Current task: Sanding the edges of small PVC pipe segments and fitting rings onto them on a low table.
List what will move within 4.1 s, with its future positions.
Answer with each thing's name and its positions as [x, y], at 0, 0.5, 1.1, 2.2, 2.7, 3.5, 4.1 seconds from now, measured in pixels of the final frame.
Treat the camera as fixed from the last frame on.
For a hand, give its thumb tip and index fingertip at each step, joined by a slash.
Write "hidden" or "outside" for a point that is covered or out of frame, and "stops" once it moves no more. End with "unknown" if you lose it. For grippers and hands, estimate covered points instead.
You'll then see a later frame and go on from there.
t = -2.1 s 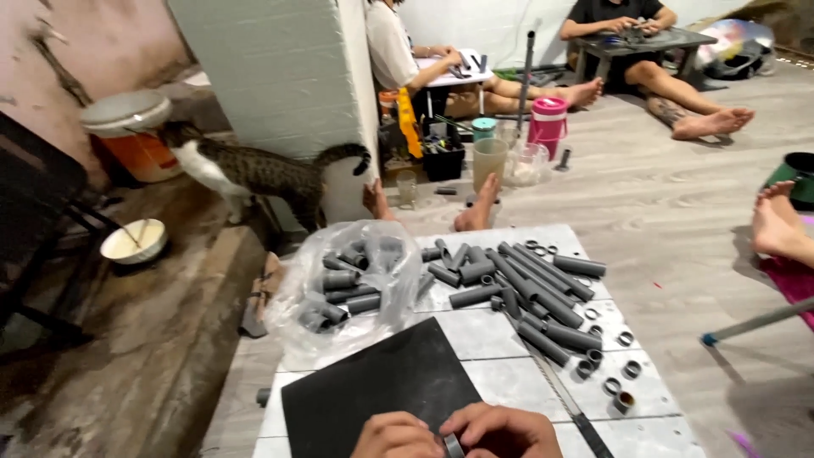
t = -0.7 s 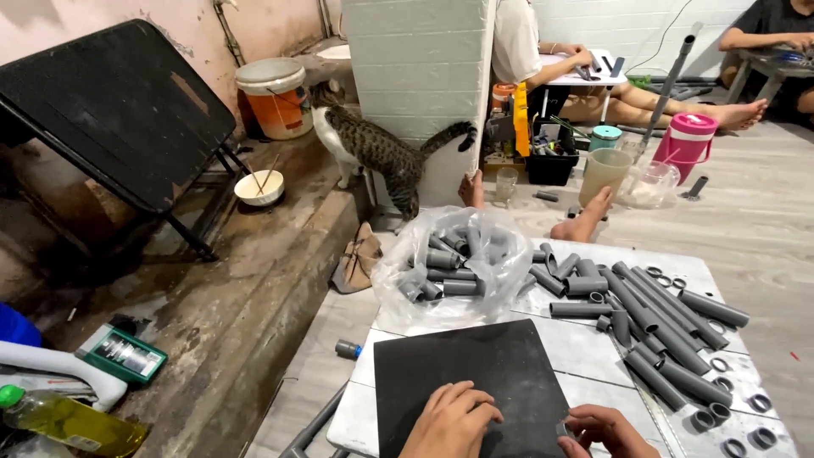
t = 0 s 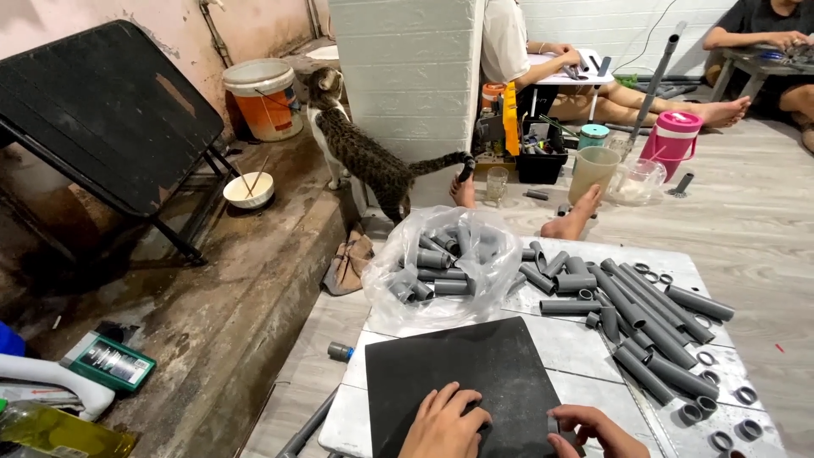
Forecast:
black sandpaper sheet: [458, 396] [467, 397] [491, 410] [508, 421] [510, 406] [512, 424] [512, 424]
left hand: [471, 441]/[484, 428] [495, 451]/[505, 431] [527, 441]/[508, 413] outside/[523, 408] [515, 427]/[525, 404] [516, 434]/[524, 404] outside/[522, 404]
right hand: [549, 441]/[554, 417] [551, 434]/[545, 426] [547, 415]/[537, 397] outside/[555, 409] [552, 434]/[544, 410] [544, 450]/[571, 404] [556, 453]/[556, 422]

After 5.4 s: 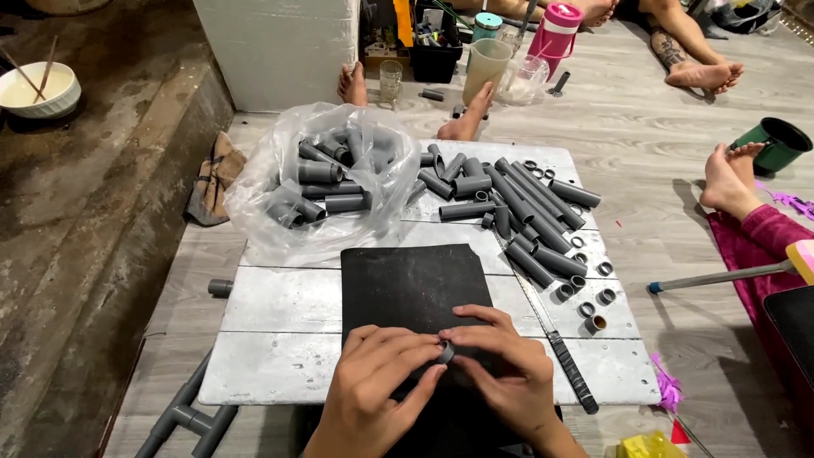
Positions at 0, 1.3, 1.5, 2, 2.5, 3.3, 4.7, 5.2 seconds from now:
black sandpaper sheet: [417, 331] [417, 331] [417, 331] [417, 331] [400, 313] [396, 318] [411, 323] [411, 324]
small gray PVC ring: [446, 351] [447, 370] [445, 371] [452, 359] [458, 351] [465, 342] [490, 349] [493, 373]
left hand: [439, 375]/[440, 352] [435, 380]/[445, 360] [433, 380]/[443, 365] [437, 368]/[442, 358] [417, 367]/[411, 322] [390, 359]/[399, 329] [370, 360]/[404, 327] [417, 360]/[430, 333]
right hand: [451, 365]/[450, 341] [477, 362]/[468, 360] [472, 373]/[463, 363] [464, 364]/[456, 352] [501, 361]/[476, 344] [472, 353]/[465, 343] [501, 361]/[498, 344] [509, 383]/[509, 371]

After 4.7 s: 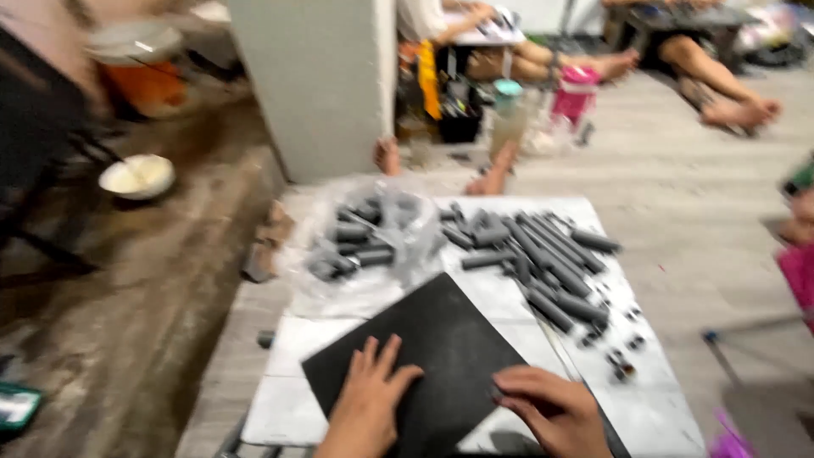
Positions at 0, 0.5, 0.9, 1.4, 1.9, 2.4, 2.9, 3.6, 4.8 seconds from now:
small gray PVC ring: [499, 393] [497, 412] [478, 419] [475, 423] [479, 416] stops
left hand: [383, 403]/[414, 371] [417, 400]/[427, 374] [465, 429]/[468, 413] [463, 430]/[466, 414] [469, 429]/[466, 413] [471, 430]/[468, 407] [469, 430]/[467, 411] [467, 425]/[468, 403] [468, 424]/[471, 406]
right hand: [502, 403]/[497, 386] [502, 423]/[499, 410] [485, 435]/[483, 414] [482, 438]/[482, 417] [484, 427]/[479, 407] [484, 425]/[478, 412] [473, 429]/[475, 407] [476, 430]/[478, 407] [485, 422]/[483, 414]

